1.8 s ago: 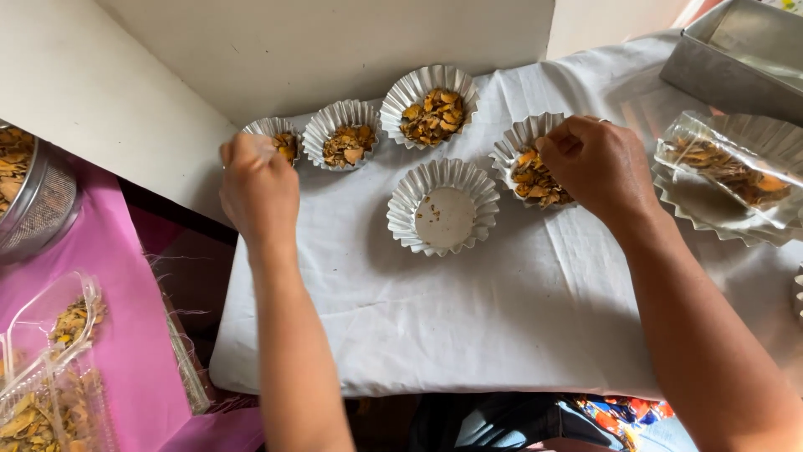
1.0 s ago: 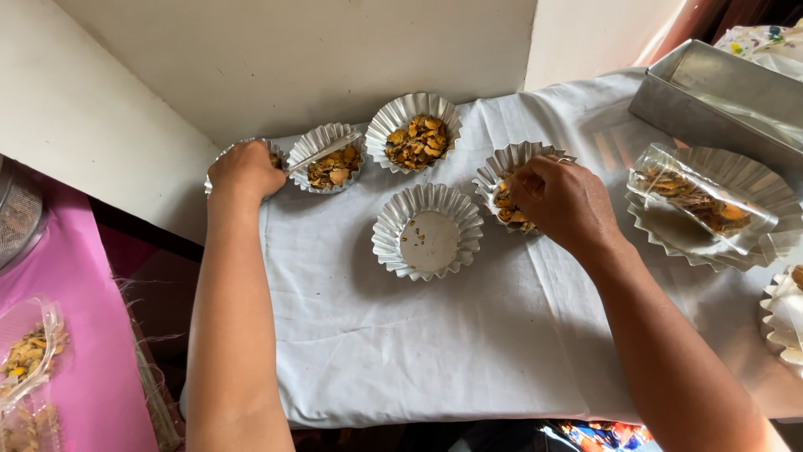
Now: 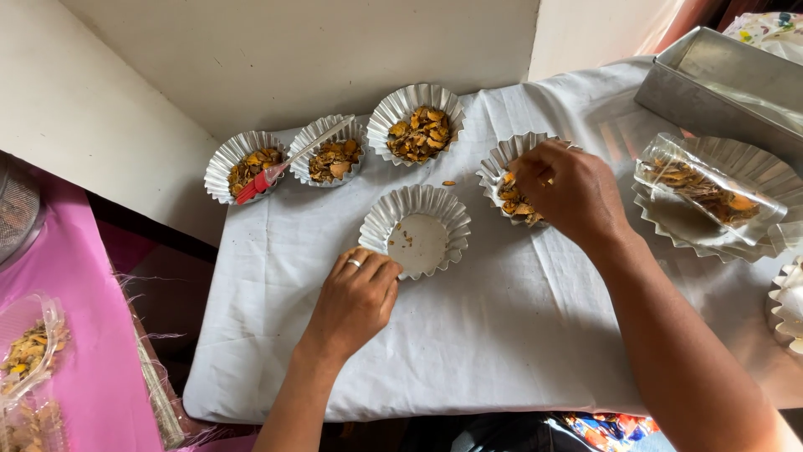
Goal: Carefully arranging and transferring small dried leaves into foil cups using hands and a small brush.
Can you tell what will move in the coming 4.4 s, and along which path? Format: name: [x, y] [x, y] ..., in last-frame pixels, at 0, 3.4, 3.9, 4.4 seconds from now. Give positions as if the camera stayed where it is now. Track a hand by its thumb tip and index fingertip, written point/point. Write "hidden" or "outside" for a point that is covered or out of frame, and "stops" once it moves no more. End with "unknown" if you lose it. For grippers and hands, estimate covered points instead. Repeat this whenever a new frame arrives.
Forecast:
large fluted foil cup: [415, 232] [416, 213] [413, 213] [405, 213]
bunch of dried orange-brown leaves: [518, 197] [424, 216] stops
left hand: [394, 277]/[396, 275] [430, 257]/[420, 239] [434, 256]/[421, 239] [425, 245]/[413, 223]

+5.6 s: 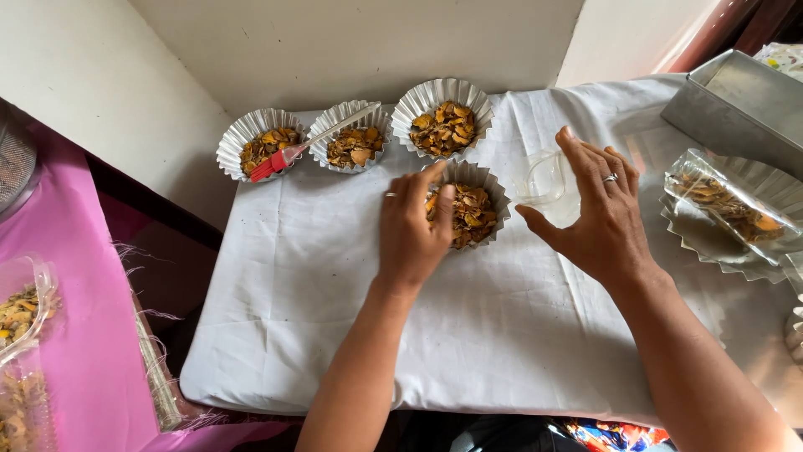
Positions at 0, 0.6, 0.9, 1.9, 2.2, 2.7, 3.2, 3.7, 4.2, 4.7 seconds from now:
large fluted foil cup: [460, 207] [459, 236] [454, 232] stops
clear plastic bag: [550, 186] [537, 187] [527, 194] [518, 211] [507, 220] [504, 220] [509, 215] [530, 183] [518, 206] [525, 205]
bunch of dried orange-brown leaves: [465, 213] [460, 244] [466, 245] [461, 227] [462, 227] [464, 214] [467, 237] [473, 229] [474, 234] [479, 236]
left hand: [452, 192]/[443, 167] [416, 229]/[431, 202] [443, 229]/[453, 209] [465, 216]/[467, 204] [476, 226]/[476, 211] [484, 206]/[473, 187] [453, 198]/[470, 171] [478, 239]/[466, 204] [463, 250]/[463, 227] [472, 251]/[470, 228]
right hand: [522, 209]/[561, 141] [522, 212]/[540, 147] [517, 220]/[524, 155] [519, 239]/[512, 172] [511, 249]/[496, 182] [497, 254]/[494, 178] [489, 247]/[505, 169] [503, 216]/[547, 145] [494, 239]/[518, 163] [505, 234]/[524, 164]

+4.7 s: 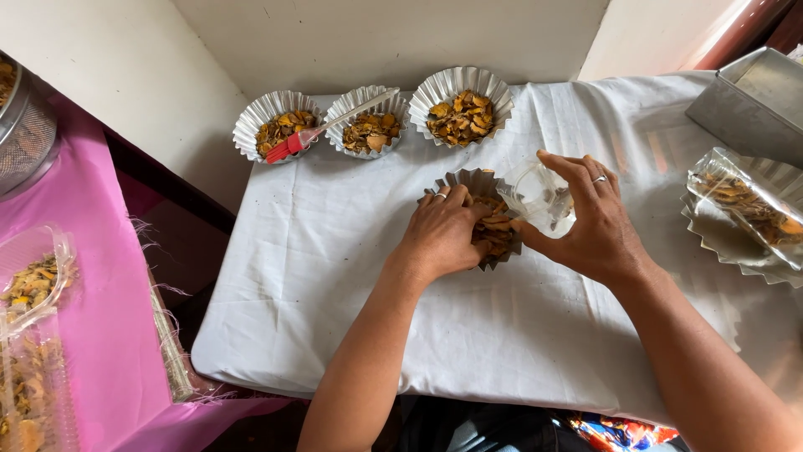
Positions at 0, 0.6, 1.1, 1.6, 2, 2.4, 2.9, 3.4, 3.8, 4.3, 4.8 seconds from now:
clear plastic bag: [542, 198] [539, 200] [523, 210] [520, 212] [521, 211] [520, 211] [516, 211] [518, 209] [516, 203] [517, 204] [523, 205]
bunch of dried orange-brown leaves: [492, 229] [478, 219] [477, 211] [480, 207] [475, 239] [482, 238] [472, 232] [470, 196] [476, 199] [483, 203] [485, 204]
left hand: [485, 244]/[484, 220] [479, 210]/[469, 213] [493, 213]/[490, 210] [497, 204]/[499, 195] [483, 193]/[483, 178] [486, 254]/[470, 227] [468, 223]/[466, 214] [475, 197]/[472, 173] [464, 205]/[472, 181] [489, 208]/[495, 169] [494, 205]/[512, 175]
right hand: [520, 228]/[544, 157] [520, 227]/[538, 154] [508, 240]/[515, 169] [503, 245]/[516, 168] [502, 244]/[520, 166] [504, 245]/[519, 167] [502, 246]/[513, 169] [505, 238]/[516, 164] [509, 227]/[520, 159] [505, 231]/[514, 164] [505, 232]/[527, 158]

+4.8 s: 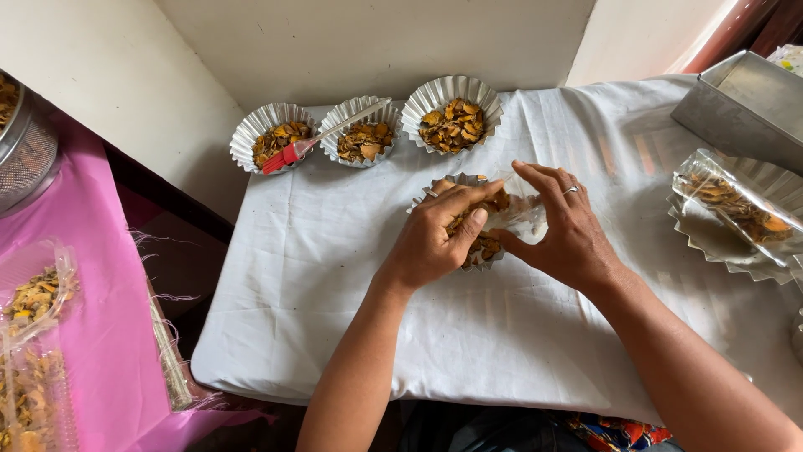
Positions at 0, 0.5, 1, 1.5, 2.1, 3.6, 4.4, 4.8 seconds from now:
clear plastic bag: [516, 208] [561, 168] [559, 172] [535, 190] [534, 192] [530, 199] [526, 201] [522, 205]
bunch of dried orange-brown leaves: [477, 208] [482, 236] [481, 229] [474, 226] [476, 228] [483, 216] [500, 206] [495, 213]
left hand: [485, 210]/[502, 179] [471, 201]/[474, 184] [474, 237]/[474, 211] [468, 241]/[461, 219] [466, 221]/[460, 216] [507, 215]/[502, 192] [523, 236]/[520, 199] [519, 234]/[511, 209]
right hand: [499, 236]/[517, 163] [521, 201]/[587, 128] [528, 195]/[585, 131] [518, 216]/[533, 148] [514, 221]/[529, 152] [508, 230]/[518, 162] [511, 233]/[530, 149] [505, 235]/[524, 152]

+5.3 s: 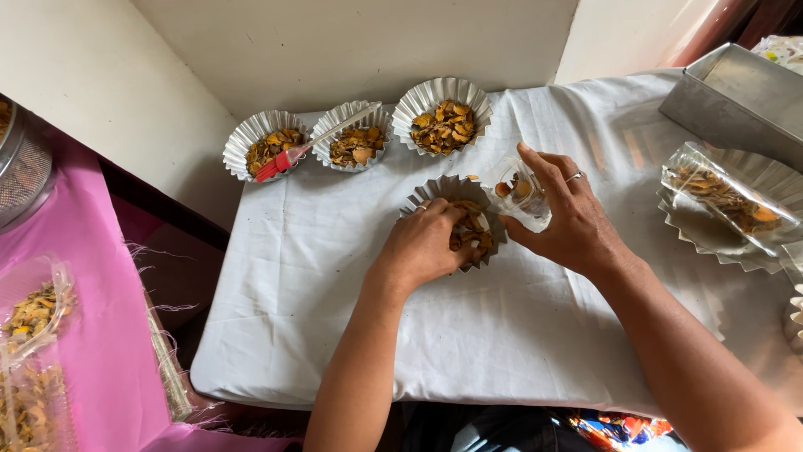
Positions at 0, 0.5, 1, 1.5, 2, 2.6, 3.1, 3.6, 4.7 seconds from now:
clear plastic bag: [521, 195] [516, 198] [513, 201] [505, 208] [506, 209] [515, 200] [509, 202] [509, 204] [501, 210]
bunch of dried orange-brown leaves: [468, 230] [470, 226] [465, 224] [461, 205] [466, 207] [472, 229] [470, 235] [466, 235] [467, 214]
left hand: [480, 255]/[464, 218] [455, 239]/[457, 228] [465, 226]/[463, 221] [476, 197]/[476, 189] [479, 201]/[482, 193] [475, 230]/[465, 213] [468, 249]/[461, 219] [460, 233]/[453, 229] [462, 207]/[483, 195]
right hand: [508, 223]/[523, 144] [505, 228]/[515, 151] [501, 229]/[509, 153] [497, 237]/[500, 162] [493, 238]/[502, 157] [500, 227]/[518, 146] [496, 231]/[510, 150] [496, 231]/[509, 150] [491, 243]/[497, 164]

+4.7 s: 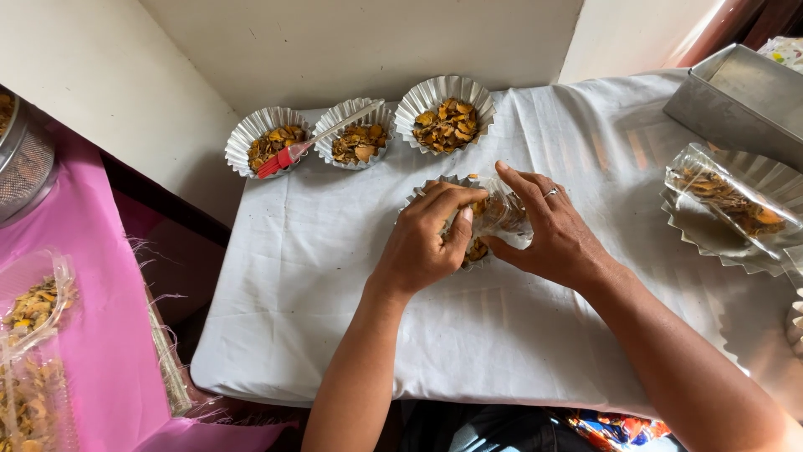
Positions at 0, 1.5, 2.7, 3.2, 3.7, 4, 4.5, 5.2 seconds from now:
bunch of dried orange-brown leaves: [469, 213] [483, 219] [458, 241] [451, 223] [466, 199] [467, 204] [497, 205] [497, 204]
left hand: [464, 207]/[486, 194] [500, 237]/[497, 208] [454, 252]/[454, 236] [449, 221]/[456, 214] [475, 202]/[475, 189] [473, 198]/[481, 184] [464, 251]/[459, 225] [459, 231]/[453, 232]
right hand: [492, 243]/[499, 163] [491, 244]/[501, 163] [496, 231]/[517, 148] [495, 230]/[515, 148] [491, 241]/[502, 164] [489, 240]/[503, 161] [490, 235]/[509, 152] [490, 236]/[505, 154]

